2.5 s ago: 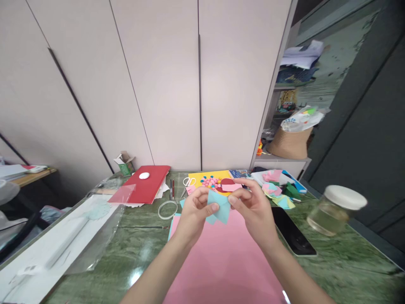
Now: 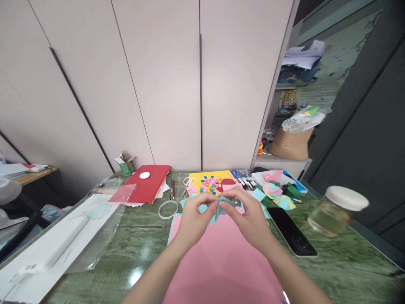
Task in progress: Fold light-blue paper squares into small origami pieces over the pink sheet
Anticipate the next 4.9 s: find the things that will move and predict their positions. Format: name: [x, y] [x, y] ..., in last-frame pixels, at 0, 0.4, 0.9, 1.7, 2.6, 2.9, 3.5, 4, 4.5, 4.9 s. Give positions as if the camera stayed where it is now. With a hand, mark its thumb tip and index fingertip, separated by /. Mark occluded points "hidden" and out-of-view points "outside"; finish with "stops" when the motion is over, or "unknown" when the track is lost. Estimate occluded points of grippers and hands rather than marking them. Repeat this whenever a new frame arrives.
light-blue folded origami paper: [220, 207] [224, 209] [223, 203] [221, 206] [222, 214] [223, 216] [224, 214] [223, 209] [223, 208] [221, 213]
left hand: [221, 202]/[224, 207] [227, 208]/[227, 212] [217, 199]/[216, 191] [218, 200]/[216, 187] [218, 201]/[220, 194] [219, 204]/[222, 198] [218, 204]/[220, 191] [220, 205]/[220, 203] [222, 206]/[223, 207] [218, 202]/[217, 208]
right hand: [222, 202]/[220, 200] [227, 201]/[230, 209] [229, 198]/[228, 191] [227, 202]/[223, 192] [234, 208]/[231, 206] [234, 210]/[232, 211] [227, 201]/[228, 201] [228, 202]/[229, 199] [226, 203]/[229, 198] [224, 204]/[224, 194]

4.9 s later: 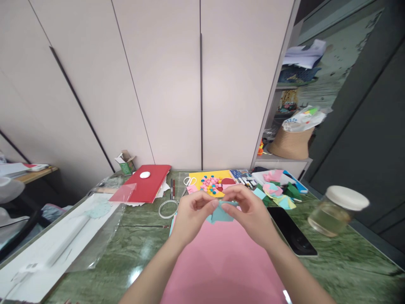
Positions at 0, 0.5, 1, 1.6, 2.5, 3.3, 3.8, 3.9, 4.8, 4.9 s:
light-blue folded origami paper: [221, 213] [223, 212] [223, 210] [225, 209] [224, 207] [225, 210] [226, 201] [225, 201] [226, 207] [226, 207]
left hand: [218, 202]/[217, 207] [217, 201]/[216, 207] [217, 202]/[216, 208] [219, 206]/[218, 199] [219, 203]/[217, 196] [218, 204]/[217, 202] [215, 201]/[215, 191] [217, 201]/[215, 190] [223, 207]/[226, 204] [224, 207]/[226, 204]
right hand: [224, 204]/[225, 194] [225, 203]/[227, 208] [224, 202]/[226, 206] [226, 199]/[227, 203] [225, 199]/[226, 204] [224, 200]/[224, 206] [223, 198]/[224, 206] [224, 200]/[229, 209] stops

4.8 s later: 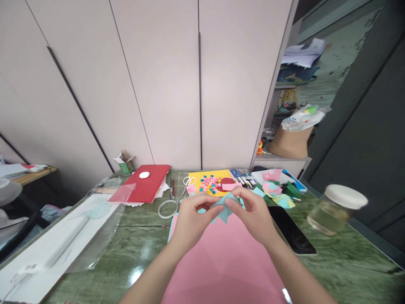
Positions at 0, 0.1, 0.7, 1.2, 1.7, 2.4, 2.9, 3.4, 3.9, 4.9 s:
light-blue folded origami paper: [225, 207] [225, 207] [225, 207] [225, 205] [225, 204] [227, 205] [226, 210] [225, 212] [226, 198] [227, 196]
left hand: [222, 206]/[225, 204] [222, 207]/[225, 203] [219, 205]/[223, 203] [221, 207]/[224, 201] [223, 211]/[225, 200] [223, 215]/[228, 205] [220, 211]/[223, 213] [218, 209]/[221, 202] [219, 205]/[216, 194] [218, 202]/[220, 201]
right hand: [227, 199]/[229, 207] [226, 201]/[227, 208] [224, 199]/[229, 209] [225, 201]/[228, 206] [227, 199]/[230, 207] [228, 200]/[232, 206] [226, 201]/[229, 208] [223, 206]/[225, 211] [223, 204]/[218, 196] [222, 202]/[221, 200]

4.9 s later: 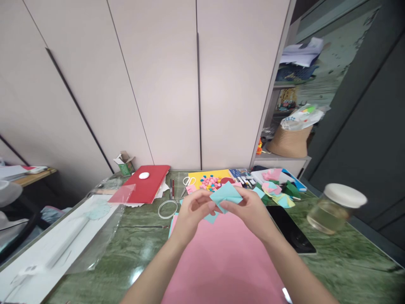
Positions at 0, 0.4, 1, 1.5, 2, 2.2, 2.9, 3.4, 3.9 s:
light-blue folded origami paper: [225, 196] [224, 194] [215, 196] [209, 199] stops
left hand: [217, 202]/[218, 201] [218, 198]/[217, 202] [224, 205]/[221, 196] [214, 198]/[212, 195] [212, 196]/[207, 193] [212, 196]/[207, 191] stops
right hand: [221, 202]/[220, 200] [221, 198]/[224, 195] [221, 200]/[224, 182] [222, 198]/[222, 204] [219, 201]/[222, 208] [220, 200]/[225, 209] [225, 198]/[223, 196] stops

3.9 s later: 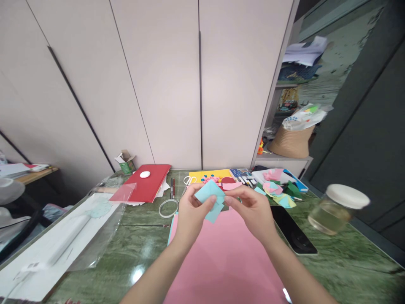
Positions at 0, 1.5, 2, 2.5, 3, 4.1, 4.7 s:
right hand: [226, 199]/[225, 198] [226, 198]/[224, 193] [223, 198]/[221, 192] [226, 196]/[225, 204] [227, 195]/[225, 204] [223, 198]/[225, 204] [223, 201]/[224, 208]

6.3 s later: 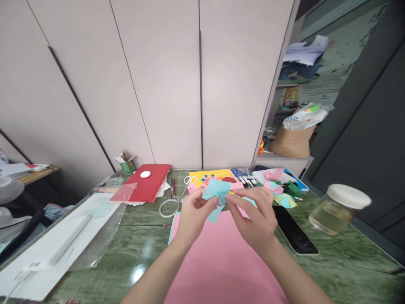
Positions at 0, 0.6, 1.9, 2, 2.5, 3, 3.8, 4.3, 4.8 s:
light-blue folded origami paper: [216, 196] [214, 194] [211, 195] [211, 195] [216, 191] [218, 190] [219, 189] [222, 194] [224, 192]
left hand: [218, 198]/[217, 199] [216, 198]/[216, 197] [214, 195]/[213, 194] [215, 196]/[213, 194] [219, 199]/[203, 191] [218, 200]/[223, 196] [221, 202]/[215, 188] [225, 208]/[216, 180] [227, 207]/[218, 183]
right hand: [234, 199]/[226, 199] [229, 209]/[216, 213] unknown

